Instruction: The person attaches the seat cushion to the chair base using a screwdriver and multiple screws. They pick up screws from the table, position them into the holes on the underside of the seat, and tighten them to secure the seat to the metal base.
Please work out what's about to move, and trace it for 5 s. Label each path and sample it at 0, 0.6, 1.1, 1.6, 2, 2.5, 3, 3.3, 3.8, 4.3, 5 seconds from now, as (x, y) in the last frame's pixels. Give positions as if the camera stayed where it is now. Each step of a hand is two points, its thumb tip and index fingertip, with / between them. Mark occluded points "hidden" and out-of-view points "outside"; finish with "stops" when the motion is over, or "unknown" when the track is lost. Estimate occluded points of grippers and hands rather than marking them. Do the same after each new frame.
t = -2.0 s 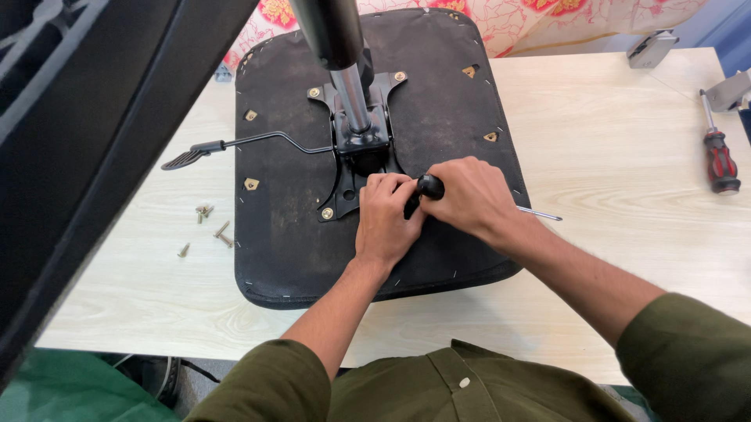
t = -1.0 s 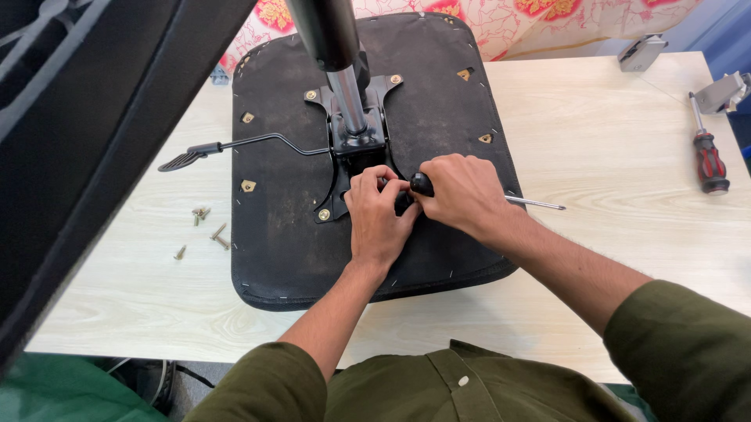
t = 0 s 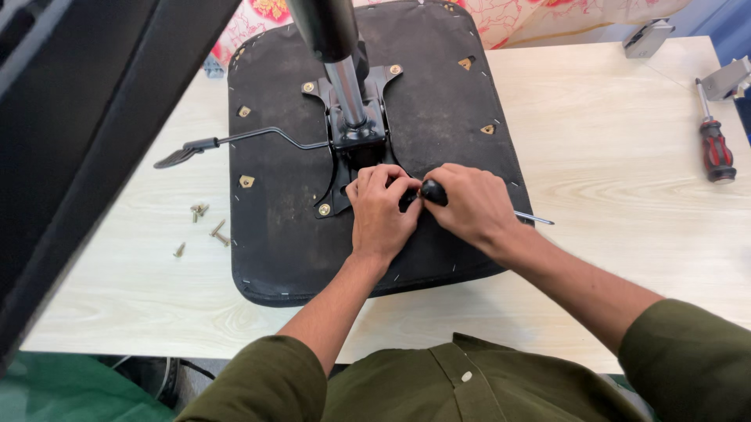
black-handled screwdriver: (467, 200) (467, 198) (486, 194) (498, 210) (483, 191) (486, 131) (449, 117) (458, 149) (516, 132) (490, 199) (492, 201)
left hand: (420, 199)/(417, 188) (424, 201)/(416, 190) (419, 196)/(415, 192) (409, 187)/(406, 175) (417, 190)/(408, 174) (400, 177)/(406, 171) (400, 184)/(412, 168) (396, 191)/(415, 180) (396, 193)/(418, 181) (399, 186)/(419, 184) (445, 218)/(424, 181)
right hand: (425, 197)/(429, 188) (425, 194)/(423, 188) (447, 188)/(450, 190) (449, 193)/(450, 190) (441, 186)/(452, 183) (505, 77)/(507, 68) (439, 89)/(452, 74) (444, 138)/(463, 118) (548, 90)/(565, 76) (450, 176)/(459, 169) (452, 176)/(460, 171)

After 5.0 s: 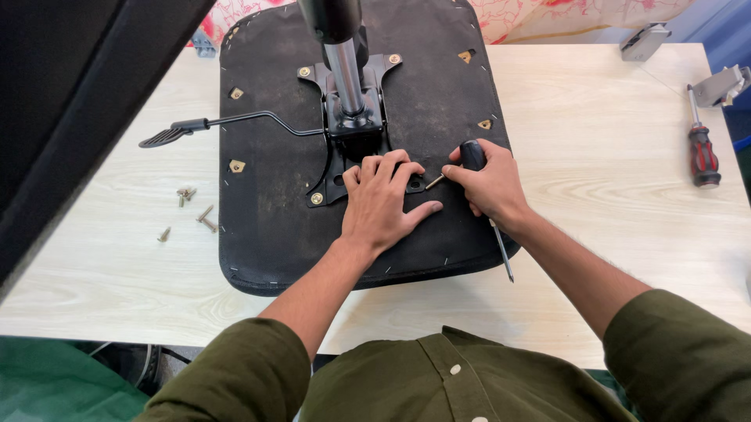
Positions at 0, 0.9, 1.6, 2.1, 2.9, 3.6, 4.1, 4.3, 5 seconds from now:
black-handled screwdriver: (485, 195) (485, 197) (466, 192) (455, 191) (452, 189) (428, 174) (410, 169) (428, 172) (483, 198)
long brass screw: (435, 181) (436, 183) (416, 181) hidden hidden (389, 174) (387, 172) (386, 171) (432, 162)
left hand: (438, 210)/(418, 172) (438, 208)/(419, 180) (387, 183)/(377, 171) (383, 184)/(382, 178) (385, 179)/(382, 178) (379, 185)/(374, 168) (377, 187)/(370, 165) (378, 187)/(372, 169) (389, 188)/(380, 180)
right hand: (445, 168)/(454, 163) (443, 168)/(455, 168) (422, 171)/(426, 166) (420, 183)/(425, 183) (413, 183)/(414, 175) (392, 178)/(401, 170) (383, 173)/(385, 165) (389, 174)/(390, 165) (441, 166)/(440, 163)

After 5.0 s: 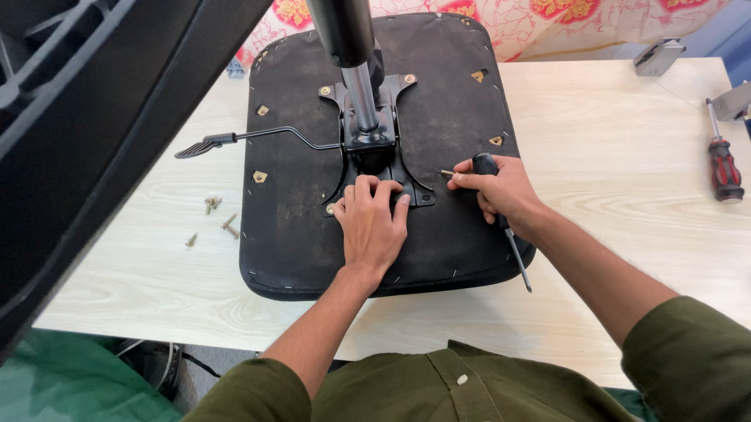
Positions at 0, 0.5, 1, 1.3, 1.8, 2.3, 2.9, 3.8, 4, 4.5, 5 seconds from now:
black-handled screwdriver: (499, 209) (499, 209) (499, 209) (497, 207) (490, 197) (491, 202) (461, 190) (482, 182) (478, 182) (482, 217) (489, 195)
small metal washer: (400, 185) (400, 186) (401, 186) (403, 183) (407, 177) (411, 172) hidden hidden hidden (429, 206) (432, 200)
left hand: (406, 198)/(397, 190) (402, 202)/(391, 182) (404, 198)/(395, 186) (411, 199)/(396, 187) (406, 214)/(399, 186) (411, 199)/(397, 188) (403, 216)/(392, 184) (402, 212)/(392, 182) (416, 202)/(409, 172) (430, 213)/(429, 197) (431, 208)/(423, 191)
right hand: (457, 177)/(456, 174) (458, 178)/(458, 175) (458, 177)/(459, 175) (456, 177)/(457, 176) (444, 179)/(452, 182) (442, 181)/(452, 183) (434, 202)/(414, 171) (437, 182)/(447, 168) (443, 182)/(454, 179) (434, 210)/(441, 207) (450, 187)/(457, 177)

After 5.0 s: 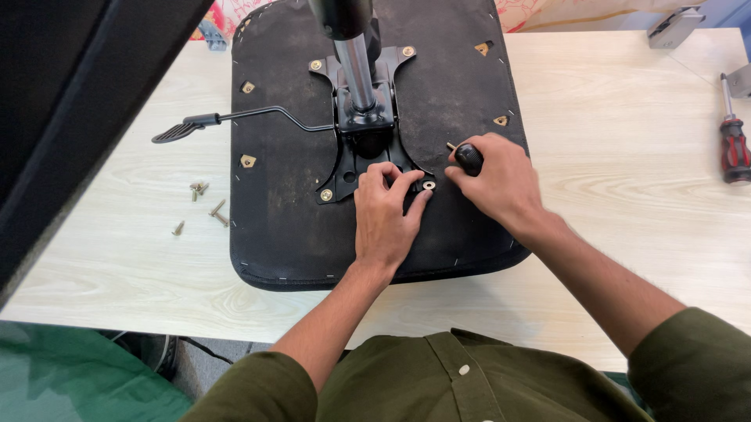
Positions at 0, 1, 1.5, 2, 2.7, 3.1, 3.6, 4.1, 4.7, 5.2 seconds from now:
black-handled screwdriver: (489, 179) (477, 186) (468, 190) (475, 186) (477, 188) (497, 205) (507, 210) (506, 210) (506, 211) (497, 196)
long brass screw: (452, 147) (430, 181) (428, 181) (425, 182) (423, 183) (427, 180) (431, 179) stops
left hand: (429, 194)/(420, 176) (428, 193)/(418, 178) (425, 194)/(417, 176) (428, 194)/(418, 177) (427, 196)/(418, 178) (437, 197)/(417, 171) (436, 183)/(433, 177) (434, 187)/(438, 165) (432, 187)/(438, 172) (438, 186)/(431, 168)
right hand: (448, 172)/(456, 160) (439, 179)/(440, 176) (428, 182)/(441, 183) (432, 185)/(434, 178) (424, 183)/(449, 179) (435, 167)/(465, 193) (455, 161)/(473, 185) (454, 163)/(474, 188) (454, 163)/(478, 189) (458, 155)/(466, 149)

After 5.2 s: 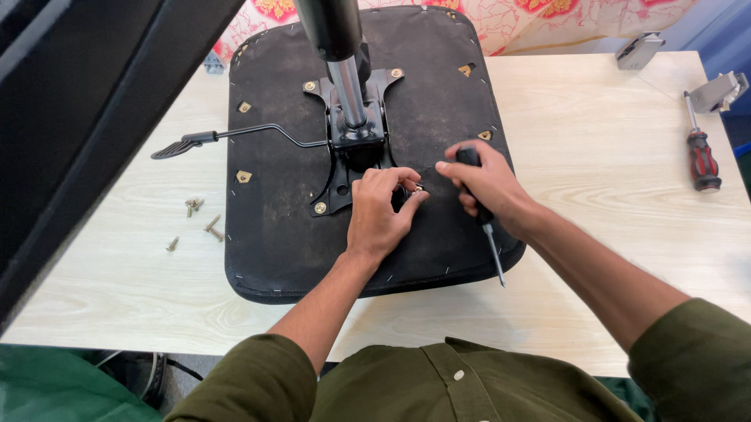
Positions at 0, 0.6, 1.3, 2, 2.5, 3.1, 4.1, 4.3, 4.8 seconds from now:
black-handled screwdriver: (481, 204) (449, 120) (435, 127) (428, 137) (443, 119) (429, 113) (419, 123) stops
right hand: (443, 165)/(450, 160) (435, 118)/(464, 51) (421, 131)/(442, 67) (417, 145)/(426, 83) (432, 119)/(454, 53) (420, 116)/(433, 43) (408, 125)/(418, 67) (426, 118)/(424, 73) (419, 120)/(407, 79)

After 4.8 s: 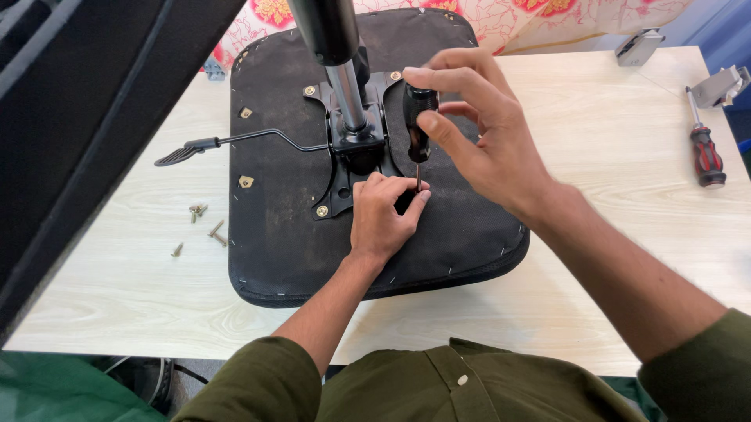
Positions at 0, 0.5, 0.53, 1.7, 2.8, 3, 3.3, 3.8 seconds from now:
right hand: (422, 124)/(410, 83) (405, 130)/(416, 89) (404, 131)/(418, 90) (413, 135)/(425, 94) (427, 129)/(442, 97) (419, 127)/(444, 99) (425, 123)/(421, 89) (421, 127)/(427, 77)

